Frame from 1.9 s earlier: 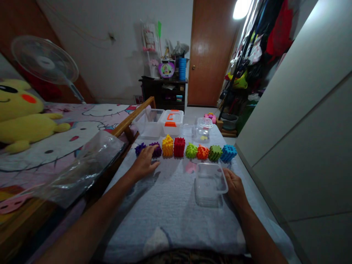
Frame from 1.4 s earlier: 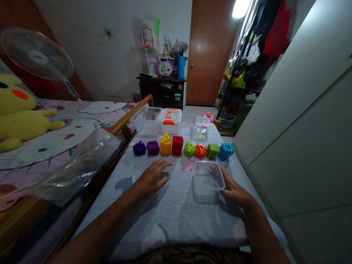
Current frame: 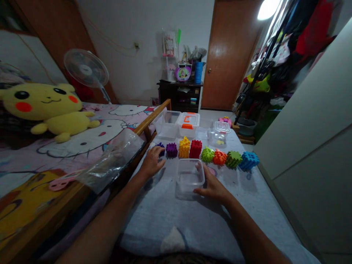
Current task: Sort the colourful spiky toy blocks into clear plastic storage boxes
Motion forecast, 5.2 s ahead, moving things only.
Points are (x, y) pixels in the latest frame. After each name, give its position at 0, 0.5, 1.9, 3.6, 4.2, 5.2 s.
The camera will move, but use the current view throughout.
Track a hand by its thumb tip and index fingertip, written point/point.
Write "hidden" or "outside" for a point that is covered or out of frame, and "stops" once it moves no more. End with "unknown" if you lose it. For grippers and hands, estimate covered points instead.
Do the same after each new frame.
clear square plastic tub: (190, 177) (192, 178) (216, 189) (215, 188) (215, 189) (259, 186)
indigo spiky block stack: (160, 149) (161, 150) (217, 180) (217, 188) (217, 187) (260, 186)
left hand: (164, 160)/(166, 151) (160, 156)/(165, 142) (210, 187)/(221, 172) (207, 190)/(218, 189) (208, 187)/(213, 189) (202, 179)/(207, 179)
right hand: (194, 191)/(195, 163) (197, 192)/(198, 164) (221, 205)/(221, 168) (217, 202)/(221, 168) (217, 203)/(220, 168) (261, 200)/(268, 170)

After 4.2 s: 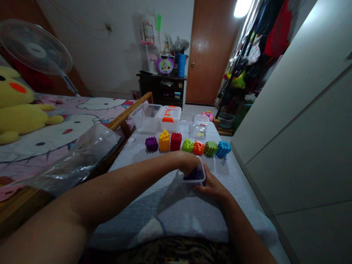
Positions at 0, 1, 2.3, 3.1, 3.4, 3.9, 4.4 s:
clear square plastic tub: (193, 177) (230, 169) (231, 169) (234, 124) (222, 125) (218, 132) (219, 131)
indigo spiky block stack: (193, 175) (231, 169) (231, 168) (232, 130) (221, 130) (217, 137) (217, 134)
left hand: (186, 175)/(191, 176) (180, 169)/(185, 169) (198, 175)/(201, 169) (217, 131)/(224, 122) (211, 130)/(215, 125) (214, 130)/(212, 129) (208, 135)/(212, 130)
right hand: (194, 189)/(198, 158) (231, 181)/(237, 156) (242, 177)/(243, 164) (241, 135)/(239, 134) (230, 133)/(226, 131) (226, 139)/(221, 136) (230, 135)/(223, 131)

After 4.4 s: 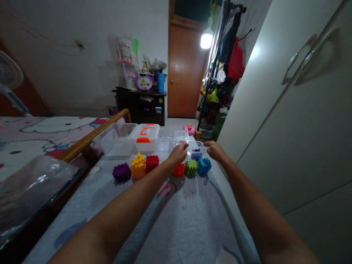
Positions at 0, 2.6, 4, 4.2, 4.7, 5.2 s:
clear box with pink latches: (180, 142) (185, 132) (161, 223) (160, 224) (157, 223) (157, 222)
clear lid with handle: (180, 135) (187, 127) (164, 209) stops
left hand: (187, 153)/(191, 147) (199, 153)/(199, 143) (142, 208)/(147, 200) (141, 206)/(147, 200) (139, 204)/(146, 198) (138, 204)/(145, 197)

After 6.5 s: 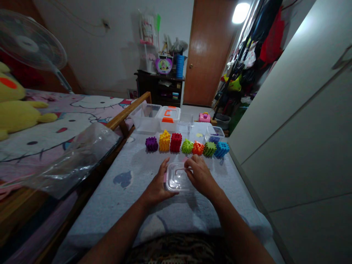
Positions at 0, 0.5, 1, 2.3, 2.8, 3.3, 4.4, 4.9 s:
clear lid with handle: (180, 175) (214, 163) (212, 176) (215, 178) stops
light blue spiky block stack: (223, 147) (223, 147) (223, 147) (219, 147) (219, 148) (220, 148) (181, 178) (183, 179)
left hand: (179, 193)/(168, 158) (175, 189)/(168, 159) (175, 186)/(168, 158) (169, 182)/(170, 155) (172, 166)/(172, 160) (177, 156)/(175, 155) (182, 155)/(181, 153) (182, 155)/(182, 153)
right hand: (188, 170)/(185, 170) (223, 164)/(220, 162) (220, 178)/(215, 175) (221, 154)/(217, 144) (220, 154)/(217, 145) (221, 155)/(217, 146) (185, 180)/(181, 174) (184, 178)/(182, 175)

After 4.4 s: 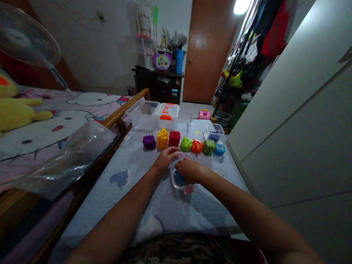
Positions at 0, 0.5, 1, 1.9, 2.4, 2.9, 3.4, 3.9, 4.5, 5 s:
light blue spiky block stack: (219, 150) (219, 150) (219, 150) (217, 150) (220, 151) (218, 151) (219, 150) (206, 155) (182, 164) (180, 167)
right hand: (183, 179)/(179, 172) (182, 177)/(181, 174) (184, 178)/(182, 176) (219, 157)/(215, 146) (223, 158)/(221, 151) (219, 157)/(219, 151) (218, 157)/(219, 150) unknown

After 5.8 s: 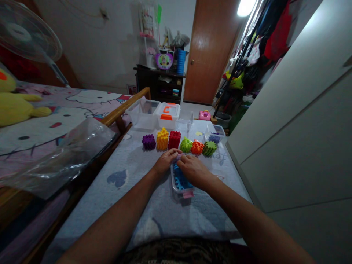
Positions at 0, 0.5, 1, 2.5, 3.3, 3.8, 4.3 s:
clear box with pink latches: (182, 180) (183, 179) (183, 179) (182, 176) (183, 174) (181, 173) (184, 177)
clear lid with handle: (217, 176) hidden hidden (215, 178) (191, 166) (182, 167) (186, 171)
light blue spiky block stack: (183, 184) (183, 184) (183, 184) (182, 180) (183, 176) (181, 173) (184, 176)
left hand: (181, 154)/(182, 154) (180, 154)/(182, 153) (181, 155)/(181, 153) (175, 158)/(173, 154) (172, 162)/(173, 158) (175, 154)/(174, 159) (177, 161)/(173, 162)
right hand: (180, 168)/(179, 167) (182, 170)/(182, 170) (185, 174)/(183, 174) (215, 194)/(213, 166) (193, 180)/(198, 156) (175, 179)/(187, 162) (199, 183)/(207, 164)

